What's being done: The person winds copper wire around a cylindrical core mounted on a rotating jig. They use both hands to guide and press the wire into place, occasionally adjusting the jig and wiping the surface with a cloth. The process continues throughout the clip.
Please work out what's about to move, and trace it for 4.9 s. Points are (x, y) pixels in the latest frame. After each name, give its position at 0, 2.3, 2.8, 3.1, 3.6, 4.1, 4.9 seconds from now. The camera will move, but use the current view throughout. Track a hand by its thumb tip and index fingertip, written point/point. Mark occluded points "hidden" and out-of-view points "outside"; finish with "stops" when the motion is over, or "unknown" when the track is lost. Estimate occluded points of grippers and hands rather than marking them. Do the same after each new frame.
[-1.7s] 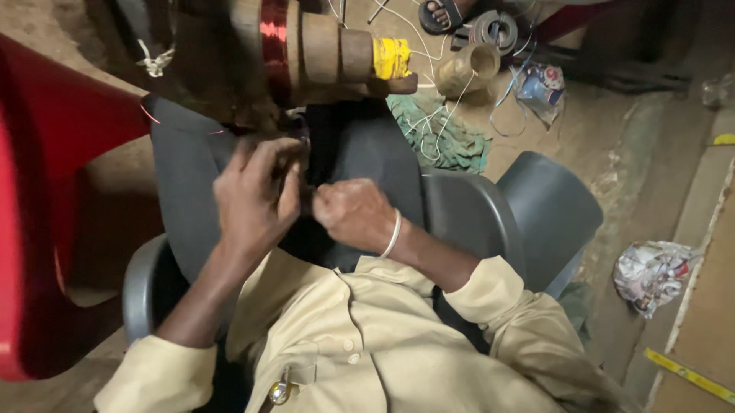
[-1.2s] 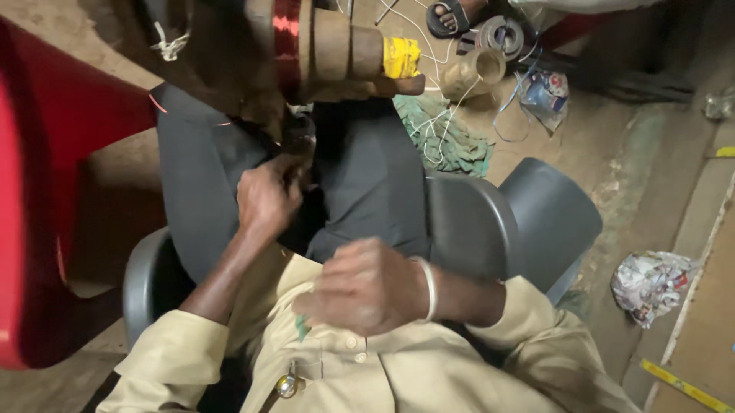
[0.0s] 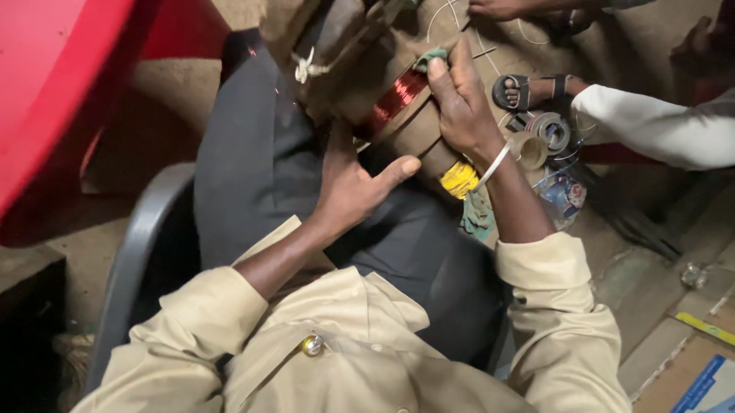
wooden winding jig with stepped core: (370, 78) outside outside outside outside stops
small green cloth: (431, 60) hidden hidden hidden hidden hidden (585, 116)
left hand: (415, 162)/(366, 106) outside outside outside outside outside outside

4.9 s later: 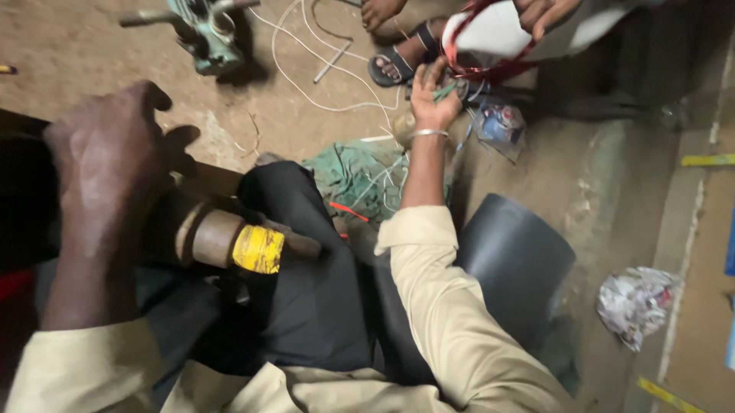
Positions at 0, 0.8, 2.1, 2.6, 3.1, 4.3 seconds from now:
wooden winding jig with stepped core: (126, 216) (189, 190) (174, 196) (163, 189) (141, 191) hidden
small green cloth: (444, 89) (463, 34) outside outside (127, 14) hidden
left hand: (188, 136)/(150, 108) (212, 99)/(181, 90) (203, 102)/(167, 89) (196, 87)/(164, 62) (193, 77)/(117, 1) unknown
right hand: (465, 61)/(459, 42) (494, 3)/outside outside unknown

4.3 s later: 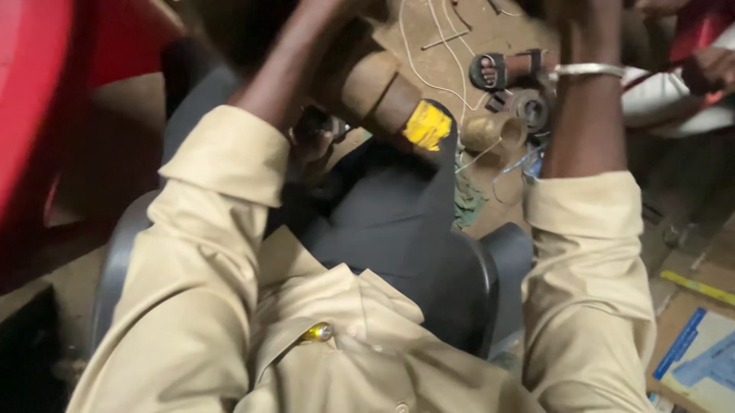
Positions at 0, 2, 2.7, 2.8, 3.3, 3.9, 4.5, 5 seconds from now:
wooden winding jig with stepped core: hidden (352, 21) (350, 35) (353, 37) (351, 31) (356, 48) (350, 6) outside
small green cloth: hidden (380, 146) (397, 115) (406, 115) (419, 97) (444, 63) (423, 74) (404, 85)

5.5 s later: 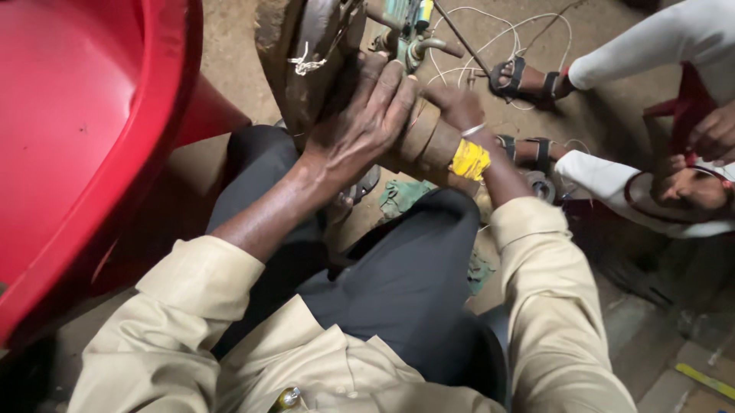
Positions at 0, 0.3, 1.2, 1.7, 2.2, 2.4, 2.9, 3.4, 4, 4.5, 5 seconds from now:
wooden winding jig with stepped core: (370, 112) (376, 84) (383, 43) (384, 82) (390, 92) (382, 90) (385, 83) (376, 50) (387, 94) (392, 91) (370, 58)
small green cloth: (381, 189) (373, 192) (368, 183) (419, 107) (489, 3) (478, 15) (452, 44) hidden hidden hidden (352, 221)
left hand: (398, 108)/(406, 68) (404, 77)/(398, 40) (400, 30)/outside (402, 73)/(409, 40) (402, 81)/(423, 46) (393, 81)/(401, 52) (398, 64)/(407, 32) (391, 34)/(393, 4) (394, 89)/(409, 51) (401, 85)/(416, 52) (377, 57)/(384, 38)
right hand: (421, 105)/(413, 85) (388, 204)/(380, 194) (396, 180)/(400, 173) (417, 121)/(415, 118) (512, 13)/(510, 11) (442, 85)/(434, 77) (485, 52)/(480, 48) (382, 205)/(381, 199) (398, 144)/(399, 137) (500, 47)/(494, 42) (374, 221)/(376, 214)

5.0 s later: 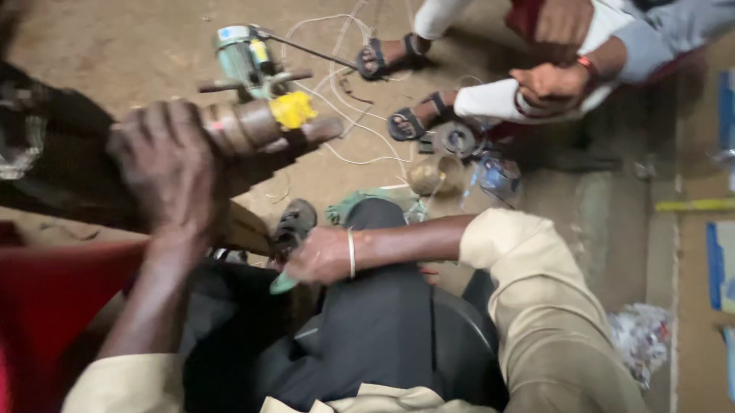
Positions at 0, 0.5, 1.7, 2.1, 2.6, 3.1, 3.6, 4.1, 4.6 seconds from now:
wooden winding jig with stepped core: (184, 143) (217, 202) (210, 136) (230, 180) (206, 143) (192, 140) (207, 134) (174, 127) (215, 160)
small green cloth: (284, 281) (270, 143) (273, 247) (259, 87) (274, 224) (260, 146) (241, 41) (264, 229) (254, 17)
left hand: (191, 138)/(184, 119) (230, 205)/(223, 163) (223, 132)/(204, 89) (246, 179)/(230, 139) (214, 126)/(191, 95) (202, 129)/(193, 96) (219, 135)/(212, 90) (183, 111)/(171, 82) (223, 156)/(214, 114)
right hand: (304, 267)/(302, 260) (281, 135)/(249, 126) (297, 233)/(299, 227) (276, 89)/(261, 78) (298, 214)/(304, 207) (286, 160)/(285, 157) (269, 34)/(269, 34) (289, 230)/(281, 222) (269, 16)/(263, 18)

